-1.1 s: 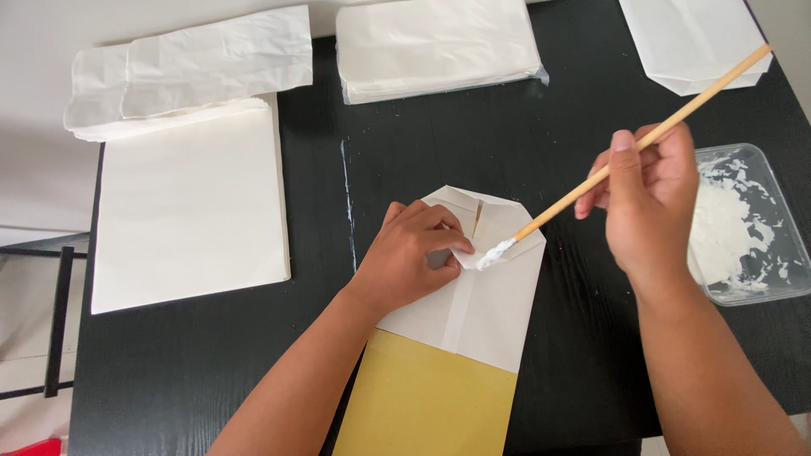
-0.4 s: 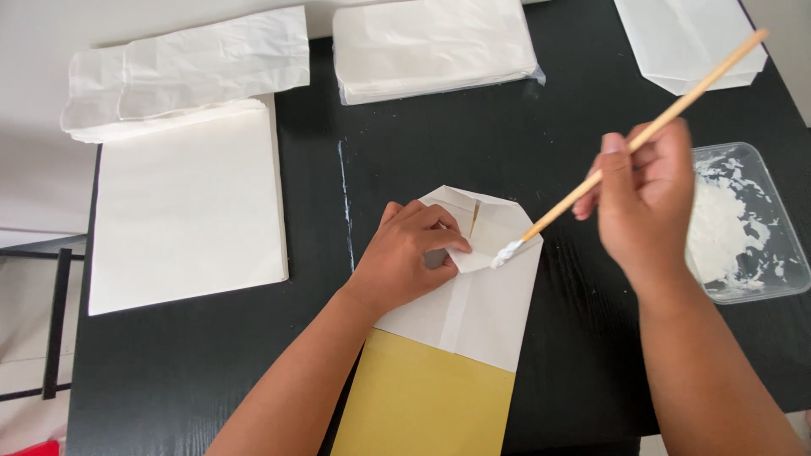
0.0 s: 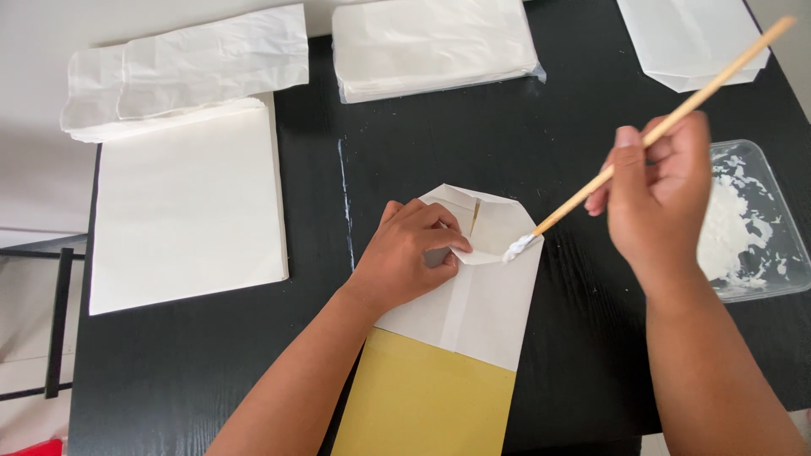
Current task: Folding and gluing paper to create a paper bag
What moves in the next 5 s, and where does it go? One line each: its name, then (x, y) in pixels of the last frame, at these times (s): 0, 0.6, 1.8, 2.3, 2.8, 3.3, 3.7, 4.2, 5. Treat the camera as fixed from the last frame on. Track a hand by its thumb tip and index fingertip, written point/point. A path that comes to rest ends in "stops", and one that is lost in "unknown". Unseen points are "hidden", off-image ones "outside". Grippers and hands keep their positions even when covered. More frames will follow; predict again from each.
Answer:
wooden glue stick: (650, 138) (648, 140) (612, 153) (638, 140) (770, 207) outside outside (741, 251) (741, 251)
left hand: (455, 255)/(469, 252) (457, 264)/(470, 252) (462, 271)/(470, 253) (462, 269)/(469, 253) (454, 264)/(468, 241) (452, 256)/(464, 221) (450, 245)/(456, 212) (437, 237)/(439, 206) (423, 233)/(418, 206)
right hand: (628, 130)/(640, 143) (625, 133)/(638, 141) (597, 141)/(606, 153) (618, 135)/(632, 145) unknown

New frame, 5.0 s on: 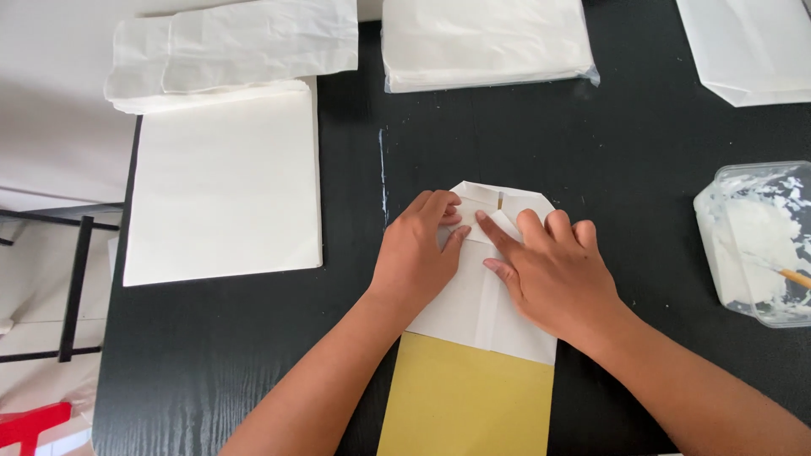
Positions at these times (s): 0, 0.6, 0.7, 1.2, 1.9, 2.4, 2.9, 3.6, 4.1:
left hand: (461, 230)/(458, 202) (451, 240)/(477, 223) (458, 243)/(481, 221) (474, 242)/(484, 213) (467, 232)/(480, 216) (463, 239)/(468, 227) (452, 231)/(464, 217) (448, 229)/(455, 210) (447, 227)/(457, 208)
right hand: (490, 262)/(484, 224) (525, 279)/(511, 233) (522, 279)/(509, 235) (523, 282)/(519, 238) (514, 267)/(501, 222) (503, 247)/(482, 202) (512, 253)/(492, 208) (529, 250)/(507, 210) (551, 228)/(529, 190)

